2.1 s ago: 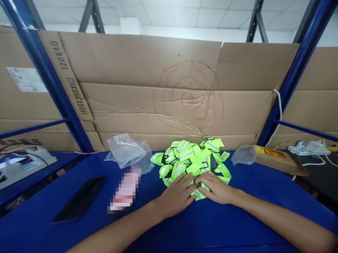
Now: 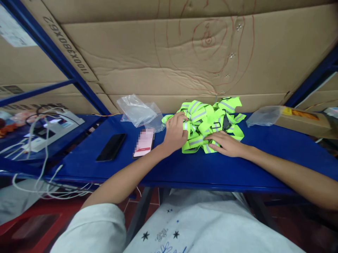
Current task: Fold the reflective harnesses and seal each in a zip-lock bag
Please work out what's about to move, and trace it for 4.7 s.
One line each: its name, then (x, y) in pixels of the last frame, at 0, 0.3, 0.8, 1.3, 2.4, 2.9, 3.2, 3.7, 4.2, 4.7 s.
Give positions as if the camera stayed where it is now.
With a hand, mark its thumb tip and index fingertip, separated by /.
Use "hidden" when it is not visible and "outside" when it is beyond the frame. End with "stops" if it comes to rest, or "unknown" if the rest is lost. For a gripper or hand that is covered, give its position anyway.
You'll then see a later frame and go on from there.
neon green reflective harness with black buckle: (191, 128) (191, 128) (189, 125) (191, 129) (194, 137) (195, 128) (185, 93) (186, 92) (198, 103) (199, 119)
left hand: (183, 130)/(187, 120) (181, 131)/(179, 125) (178, 113)/(176, 111) (193, 135)/(193, 123) (197, 139)/(196, 132) (191, 103)/(186, 106) (179, 31)/(168, 51) (196, 33)/(182, 41) (205, 82)/(208, 64) (199, 101)/(193, 98)
right hand: (209, 145)/(204, 141) (209, 146)/(206, 143) (210, 145)/(205, 140) (196, 152)/(189, 134) (207, 135)/(202, 136) (201, 117)/(200, 98) unknown

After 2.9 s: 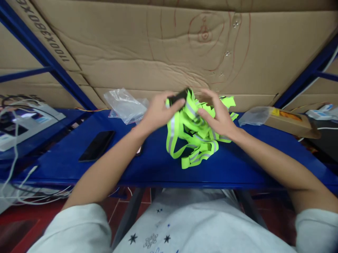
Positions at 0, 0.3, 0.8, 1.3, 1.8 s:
neon green reflective harness with black buckle: (189, 126) (180, 90) (181, 89) (193, 102) (193, 118)
left hand: (186, 101)/(181, 104) (175, 21)/(163, 42) (193, 24)/(178, 33) (201, 79)/(205, 60) (194, 99)/(189, 96)

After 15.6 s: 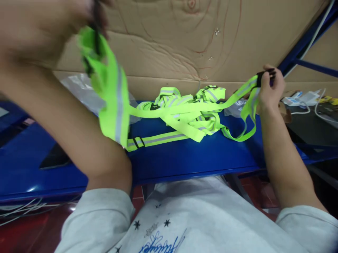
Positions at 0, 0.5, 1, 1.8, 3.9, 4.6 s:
neon green reflective harness with black buckle: (177, 116) (176, 115) (180, 113) (181, 112) (179, 101) (179, 99)
right hand: (262, 75)/(259, 68) (187, 68)/(172, 53) (189, 68)/(179, 49) (181, 84)/(179, 36) (187, 52)/(196, 65) (189, 57)/(193, 67)

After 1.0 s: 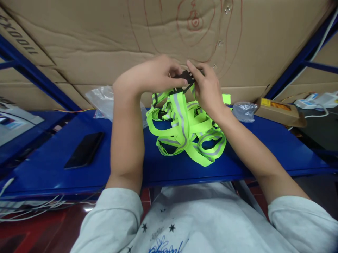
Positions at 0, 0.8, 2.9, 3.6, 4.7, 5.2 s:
neon green reflective harness with black buckle: (186, 119) (187, 118) (184, 109) (184, 107) (191, 92) (193, 88)
right hand: (194, 79)/(184, 62) (186, 93)/(184, 53) (191, 67)/(200, 77) (194, 70)/(197, 78) (200, 54)/(194, 69) (191, 75)/(190, 58)

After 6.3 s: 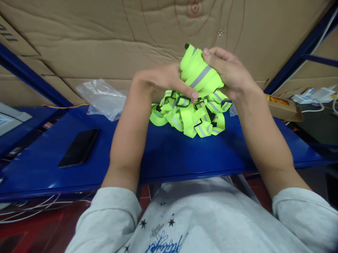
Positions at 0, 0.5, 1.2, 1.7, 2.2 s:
neon green reflective harness with black buckle: (199, 77) (200, 74) (168, 36) (162, 37) (164, 41)
left hand: (201, 99)/(201, 91) (210, 82)/(212, 47) (165, 29)/(144, 11) unknown
right hand: (200, 51)/(204, 62) (201, 57)/(199, 66) (180, 78)/(185, 81) (189, 76)/(198, 68) (197, 73)/(185, 69)

